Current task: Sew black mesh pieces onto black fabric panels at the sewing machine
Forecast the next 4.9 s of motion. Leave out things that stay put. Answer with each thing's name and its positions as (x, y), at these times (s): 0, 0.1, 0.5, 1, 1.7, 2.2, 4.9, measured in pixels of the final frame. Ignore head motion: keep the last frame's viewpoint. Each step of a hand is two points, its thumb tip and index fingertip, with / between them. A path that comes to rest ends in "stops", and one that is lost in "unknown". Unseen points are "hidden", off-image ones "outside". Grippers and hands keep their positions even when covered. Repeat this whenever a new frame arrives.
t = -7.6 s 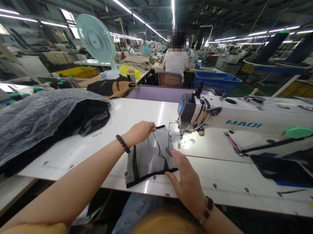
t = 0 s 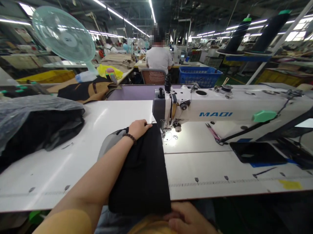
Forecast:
black mesh piece with black trim: (126, 151) (127, 152) (130, 158) (118, 156) (145, 161) (145, 159) (145, 147)
long black fabric panel: (144, 179) (144, 180) (143, 182) (142, 174) (142, 174) (141, 181) (143, 172)
left hand: (151, 125)/(147, 126) (154, 126)/(149, 127) (157, 131)/(151, 131) (139, 124)/(132, 132) (160, 137)/(158, 140) (160, 135)/(158, 137) (159, 130)/(159, 126)
right hand: (169, 221)/(165, 220) (169, 220)/(173, 229) (167, 224)/(171, 233) (163, 192)/(150, 181) (164, 158)/(159, 154) (163, 157)/(157, 153) (166, 150)/(162, 150)

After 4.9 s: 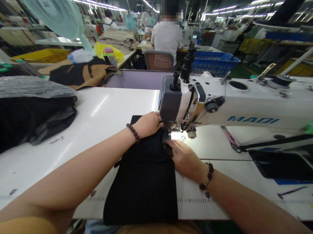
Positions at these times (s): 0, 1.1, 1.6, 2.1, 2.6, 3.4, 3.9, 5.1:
black mesh piece with black trim: (146, 150) (146, 144) (146, 141) (147, 137) (147, 132) (148, 123) (148, 122) (138, 178)
long black fabric panel: (143, 182) (143, 196) (144, 194) (146, 187) (146, 181) (145, 174) (145, 173) (181, 177)
left hand: (165, 130)/(164, 123) (164, 170)/(170, 165) (166, 166)/(171, 161) (167, 159)/(171, 154) (167, 152)/(170, 148) (166, 139)/(169, 138) (166, 138)/(168, 138) (172, 151)/(170, 151)
right hand: (172, 156)/(166, 153) (170, 206)/(162, 194) (172, 200)/(164, 189) (173, 186)/(165, 179) (172, 174)/(165, 170) (172, 158)/(164, 154) (173, 158)/(164, 152) (189, 135)/(185, 139)

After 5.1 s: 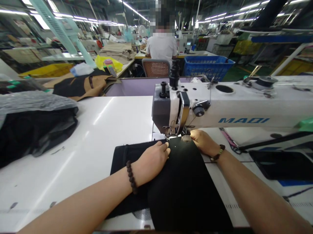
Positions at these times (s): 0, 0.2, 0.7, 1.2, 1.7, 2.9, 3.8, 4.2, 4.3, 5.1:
black mesh piece with black trim: (137, 185) (138, 185) (141, 172) (133, 166) (144, 164) (146, 168) (147, 159) (146, 149) (147, 144) (147, 126)
long black fabric panel: (181, 182) (182, 182) (193, 186) (209, 192) (173, 169) (174, 169) (173, 160) (169, 150) (166, 145) (156, 127)
left hand: (170, 156)/(168, 155) (171, 154)/(169, 155) outside (177, 217)/(181, 189) (161, 196)/(169, 187) (170, 211)/(178, 202) (170, 197)/(176, 189) (169, 179)/(173, 173) (169, 171)/(172, 168) (165, 146)/(166, 147)

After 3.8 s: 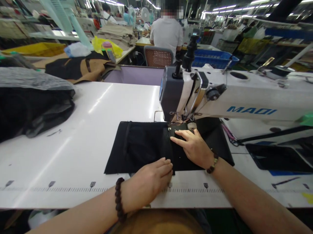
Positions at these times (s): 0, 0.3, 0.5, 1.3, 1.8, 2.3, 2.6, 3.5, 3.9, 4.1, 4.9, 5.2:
black mesh piece with black trim: (148, 146) (148, 136) (148, 131) (149, 114) (150, 112) (149, 118) (150, 155) (150, 155) (146, 139) (145, 137) (144, 134) (146, 134)
long black fabric panel: (174, 148) (170, 138) (168, 134) (158, 116) (157, 114) (157, 120) (148, 136) (147, 133) (147, 123) (147, 121) (147, 118) (148, 118)
left hand: (171, 180)/(176, 174) (170, 165)/(173, 160) (170, 157)/(172, 155) (167, 134)/(167, 136) (166, 132)/(167, 133) (146, 119)/(144, 118) (142, 180)/(164, 162) (179, 180)/(182, 175) (170, 164)/(175, 159) (166, 163)/(173, 158) (162, 161)/(169, 157) (168, 158)/(172, 153)
right hand: (184, 142)/(171, 138) (182, 143)/(171, 139) (182, 143)/(171, 139) (182, 140)/(170, 133) (182, 138)/(170, 133) (183, 139)/(177, 139) (176, 205)/(183, 197) (200, 195)/(184, 189) (178, 177)/(168, 173) (172, 175)/(164, 172) (169, 170)/(162, 173) (180, 164)/(170, 170)

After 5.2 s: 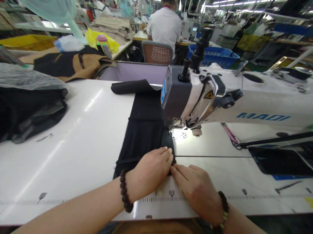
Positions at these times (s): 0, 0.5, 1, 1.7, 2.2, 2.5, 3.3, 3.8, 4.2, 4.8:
black mesh piece with black trim: (146, 138) (146, 130) (146, 129) (147, 121) (145, 121) (145, 120) (144, 115) (136, 136) (74, 185) (73, 181)
long black fabric panel: (148, 121) (148, 116) (149, 114) (148, 108) (146, 107) (146, 106) (145, 103) (139, 116) (106, 161) (97, 163)
left hand: (170, 164)/(173, 157) (167, 157)/(169, 155) (168, 156)/(170, 154) (169, 138)/(167, 141) (168, 137)/(166, 143) (167, 136)/(165, 142) (167, 132)/(166, 138) (149, 171)/(151, 147) (22, 194)/(49, 175) (22, 183)/(46, 165)
right hand: (183, 172)/(173, 177) (170, 170)/(164, 170) (173, 166)/(168, 169) (174, 149)/(169, 150) (176, 152)/(170, 155) (175, 152)/(170, 155) (171, 146)/(171, 147) (183, 147)/(178, 147) (149, 154)/(147, 159) (139, 154)/(139, 148)

